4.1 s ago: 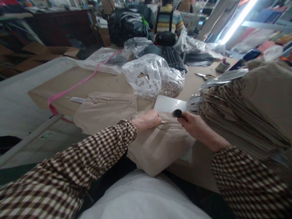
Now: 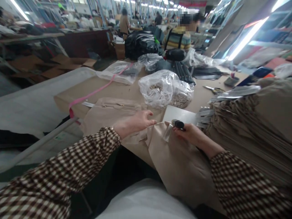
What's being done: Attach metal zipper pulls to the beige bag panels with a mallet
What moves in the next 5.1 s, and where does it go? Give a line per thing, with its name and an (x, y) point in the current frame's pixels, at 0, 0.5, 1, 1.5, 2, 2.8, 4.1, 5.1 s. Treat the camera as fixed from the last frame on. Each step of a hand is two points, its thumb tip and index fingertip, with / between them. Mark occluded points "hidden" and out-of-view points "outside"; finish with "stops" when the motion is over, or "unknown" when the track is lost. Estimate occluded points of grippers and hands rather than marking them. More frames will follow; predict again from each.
mallet with yellow and black head: (179, 125) (220, 133) (183, 135) (187, 133) (197, 130) (210, 141) (184, 132) (235, 178)
beige zippered bag panel: (180, 161) (175, 155) (182, 166) (182, 166) (182, 166) (182, 166) (174, 158) (174, 157)
metal zipper pull with beige tab: hidden hidden hidden hidden (184, 141) (190, 133) hidden (179, 136)
left hand: (157, 122)/(154, 117) (157, 121)/(152, 126) (178, 117)/(192, 128) unknown
right hand: (174, 132)/(176, 135) (206, 134)/(202, 131) (182, 140)/(179, 141) (183, 140)/(183, 139) (189, 136)/(190, 136) (192, 134)/(192, 133) (182, 137)/(184, 139) (214, 156)/(217, 162)

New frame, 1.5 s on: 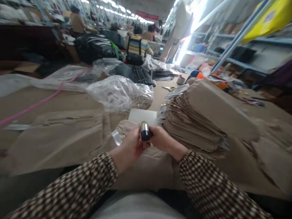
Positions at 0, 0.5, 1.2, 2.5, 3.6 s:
mallet with yellow and black head: (146, 131) (152, 127) (160, 135) (148, 130) (186, 157)
beige zippered bag panel: (148, 165) (148, 165) (148, 165) (142, 158) (142, 157)
metal zipper pull with beige tab: hidden (143, 140) (146, 131) hidden (142, 136)
right hand: (143, 139)/(142, 138) (145, 134)/(148, 134) (147, 132)/(149, 131) (146, 135)/(149, 137) (172, 144)/(175, 148)

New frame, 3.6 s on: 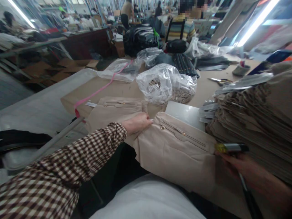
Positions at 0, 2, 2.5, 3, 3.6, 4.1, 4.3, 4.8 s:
mallet with yellow and black head: (240, 173) hidden hidden (164, 111) (203, 129) (188, 145) (186, 144) (191, 154)
beige zippered bag panel: (176, 152) (110, 117) stops
beige zippered bag panel: (278, 97) hidden hidden (161, 165) (158, 171) (158, 170) (156, 169) (159, 170)
metal zipper pull with beige tab: hidden hidden hidden (140, 106) (179, 128) (171, 145) stops

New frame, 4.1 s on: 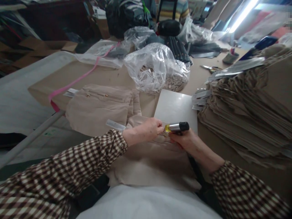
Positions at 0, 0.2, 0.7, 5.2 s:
mallet with yellow and black head: (182, 133) (180, 132) (185, 141) (149, 99)
beige zippered bag panel: (153, 159) (151, 159) (154, 159) (104, 109)
beige zippered bag panel: (281, 82) (281, 82) (281, 82) (175, 133)
left hand: (163, 129)/(159, 134) (162, 128)/(160, 135) (164, 128)/(161, 133) (138, 102)/(136, 105)
right hand: (168, 134)/(169, 135) (170, 135)/(169, 135) (169, 131)/(169, 135) (150, 105)/(154, 107)

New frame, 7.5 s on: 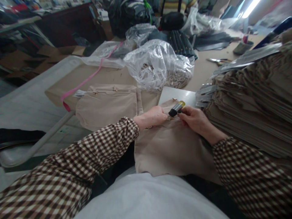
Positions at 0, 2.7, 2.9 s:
beige zippered bag panel: (171, 145) (86, 97) (86, 97)
left hand: (169, 118)/(164, 121) outside unknown

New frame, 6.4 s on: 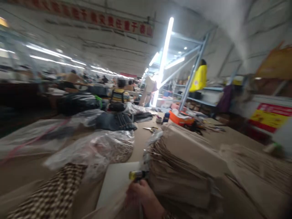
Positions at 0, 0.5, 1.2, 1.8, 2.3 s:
mallet with yellow and black head: (138, 176) outside outside outside (147, 213)
beige zippered bag panel: (116, 210) outside outside stops
right hand: (131, 187)/(132, 188) (134, 186)/(135, 186) (115, 202)/(119, 218) (122, 200)/(129, 201) (128, 201)/(134, 200)

